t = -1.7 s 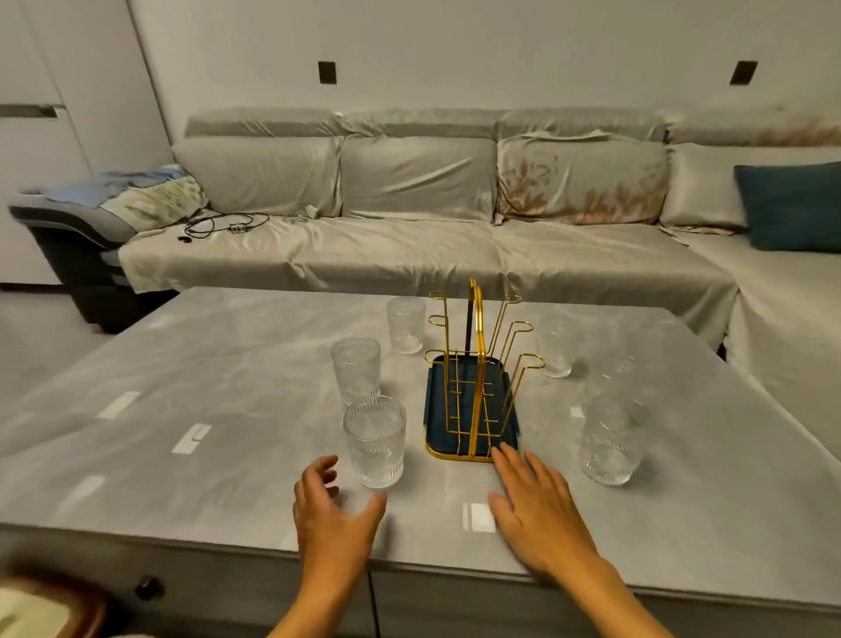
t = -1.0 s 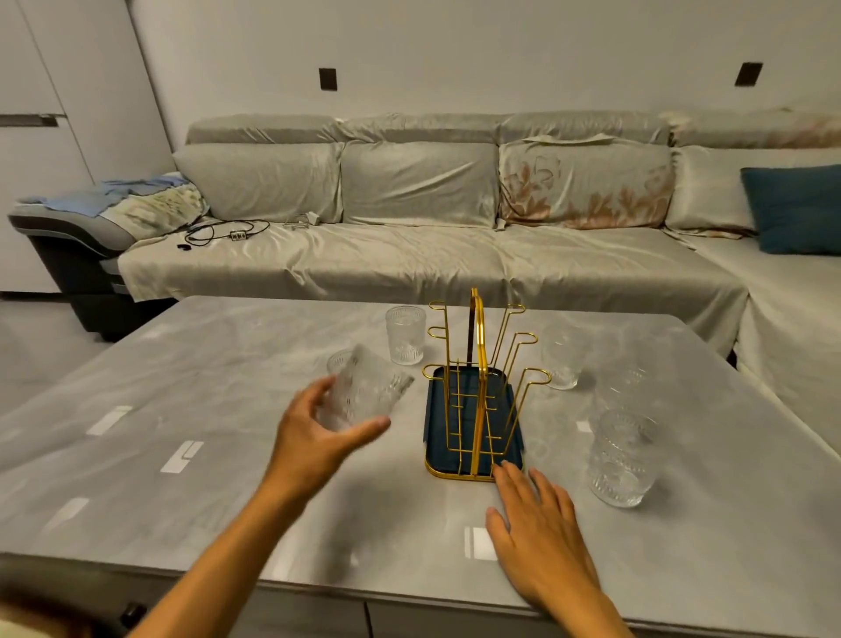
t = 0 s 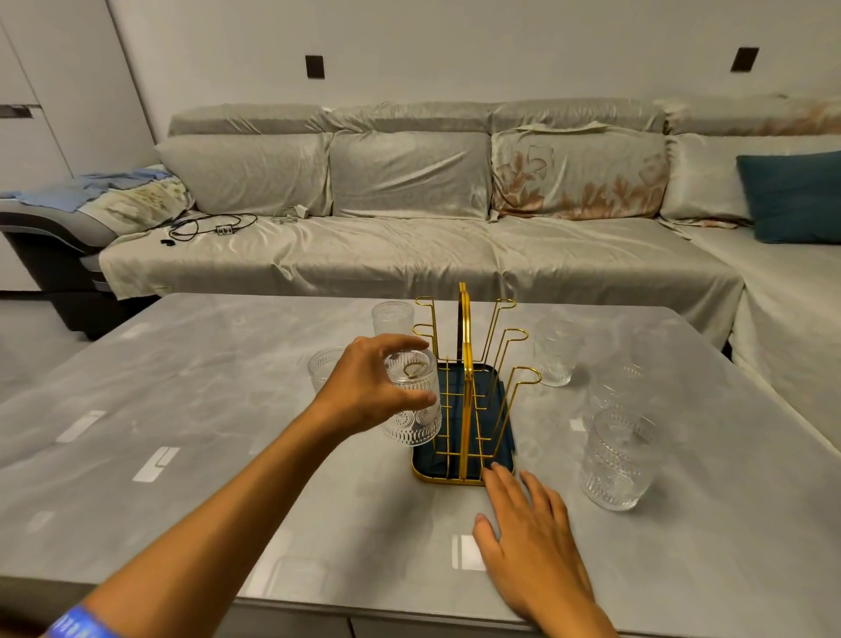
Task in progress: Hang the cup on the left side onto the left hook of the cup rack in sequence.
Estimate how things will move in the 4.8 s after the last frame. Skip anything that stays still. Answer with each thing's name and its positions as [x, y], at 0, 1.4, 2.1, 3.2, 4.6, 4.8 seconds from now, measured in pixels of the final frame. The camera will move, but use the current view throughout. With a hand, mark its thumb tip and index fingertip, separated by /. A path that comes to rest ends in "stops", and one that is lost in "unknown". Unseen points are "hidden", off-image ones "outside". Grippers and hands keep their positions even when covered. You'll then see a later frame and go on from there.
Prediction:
ribbed clear glass cup: [327, 372] [335, 290] [425, 327] [418, 343] stops
ribbed clear glass cup: [393, 322] [393, 322] hidden [391, 323] [421, 302] [422, 307]
left hand: [436, 395]/[424, 341] [349, 298]/[311, 265] [442, 333]/[429, 284] [400, 347]/[384, 328] [433, 314]/[423, 276] [433, 319]/[425, 288]
right hand: [480, 508]/[488, 457] [472, 505]/[486, 453] [466, 509]/[478, 454] [475, 495]/[487, 518] [477, 495]/[488, 514] [481, 486]/[487, 517]

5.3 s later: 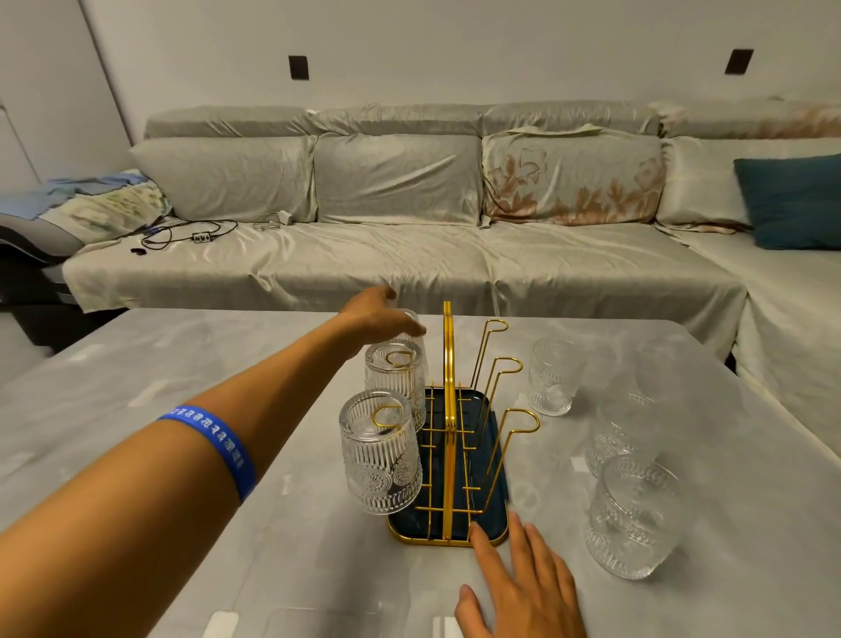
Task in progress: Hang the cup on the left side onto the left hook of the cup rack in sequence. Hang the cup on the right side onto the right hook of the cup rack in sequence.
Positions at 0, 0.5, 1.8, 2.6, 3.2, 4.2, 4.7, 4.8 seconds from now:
ribbed clear glass cup: [637, 517] [637, 517] [541, 421] [524, 457] stops
ribbed clear glass cup: [628, 429] [628, 429] [628, 429] [628, 429] [636, 399] [510, 370] [504, 388] [507, 388]
left hand: [420, 330]/[395, 298] [354, 527]/[344, 483] [376, 563]/[357, 491] [376, 563]/[359, 490] [377, 556]/[342, 486] stops
right hand: [458, 627]/[476, 584] [530, 579]/[548, 537] [520, 398]/[543, 359] [627, 441]/[700, 415] [613, 423]/[665, 380] [484, 365]/[505, 336] [484, 381]/[506, 352] [487, 382]/[508, 353]

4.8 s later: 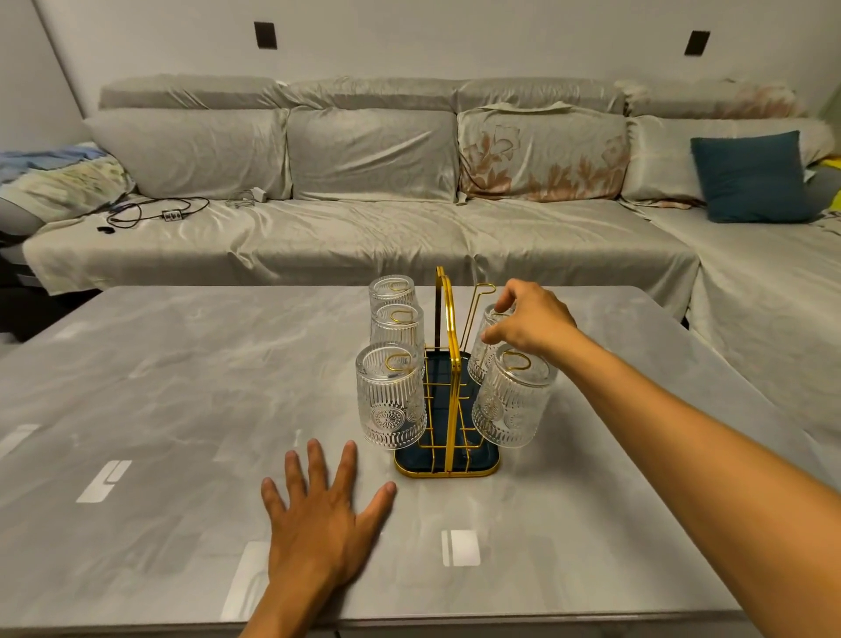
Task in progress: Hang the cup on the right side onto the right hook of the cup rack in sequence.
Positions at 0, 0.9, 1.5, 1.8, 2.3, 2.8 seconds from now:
ribbed clear glass cup: hidden [544, 339] [585, 231] [513, 242] [486, 285] [483, 305]
right hand: [479, 336]/[496, 309] [534, 335]/[550, 332] [581, 206]/[629, 190] [497, 217]/[527, 196] [471, 281]/[491, 257] [467, 304]/[484, 280]

